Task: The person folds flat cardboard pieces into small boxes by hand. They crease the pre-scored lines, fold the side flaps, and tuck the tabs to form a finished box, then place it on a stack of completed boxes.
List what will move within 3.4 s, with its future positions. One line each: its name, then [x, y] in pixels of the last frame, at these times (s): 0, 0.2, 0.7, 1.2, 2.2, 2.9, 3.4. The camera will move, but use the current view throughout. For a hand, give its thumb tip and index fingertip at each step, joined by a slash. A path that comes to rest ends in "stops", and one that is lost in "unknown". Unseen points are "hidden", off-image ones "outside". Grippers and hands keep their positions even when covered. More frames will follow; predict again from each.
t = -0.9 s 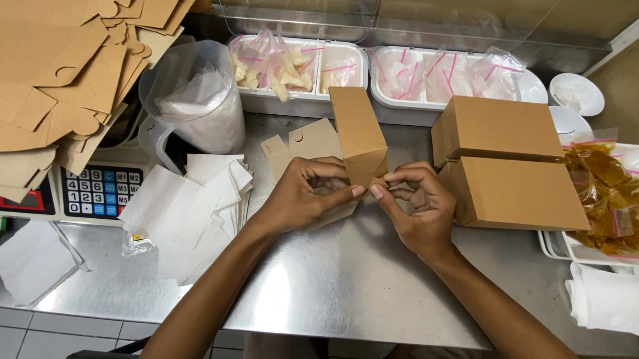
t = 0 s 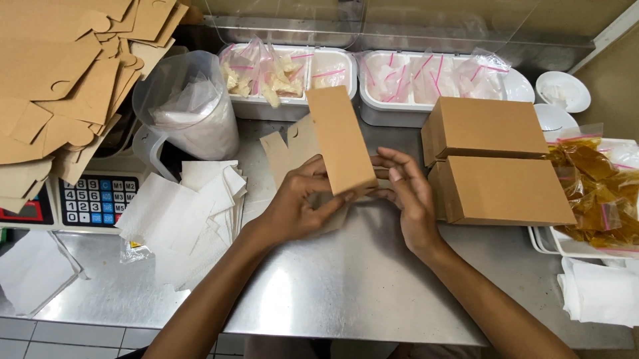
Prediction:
brown cardboard box blank: [329, 155] [327, 150] [338, 152] [338, 157] [325, 156] [330, 188] [329, 179]
left hand: [358, 194]/[356, 201] [345, 199]/[335, 215] [349, 196]/[360, 193] [358, 206]/[351, 208] [348, 200]/[362, 184] [370, 186]/[366, 175] [362, 187]/[360, 177]
right hand: [396, 171]/[382, 150] [418, 171]/[389, 139] [388, 199]/[417, 135] [379, 192]/[402, 137] [408, 203]/[384, 185] [381, 185]/[393, 181] [399, 183]/[399, 162]

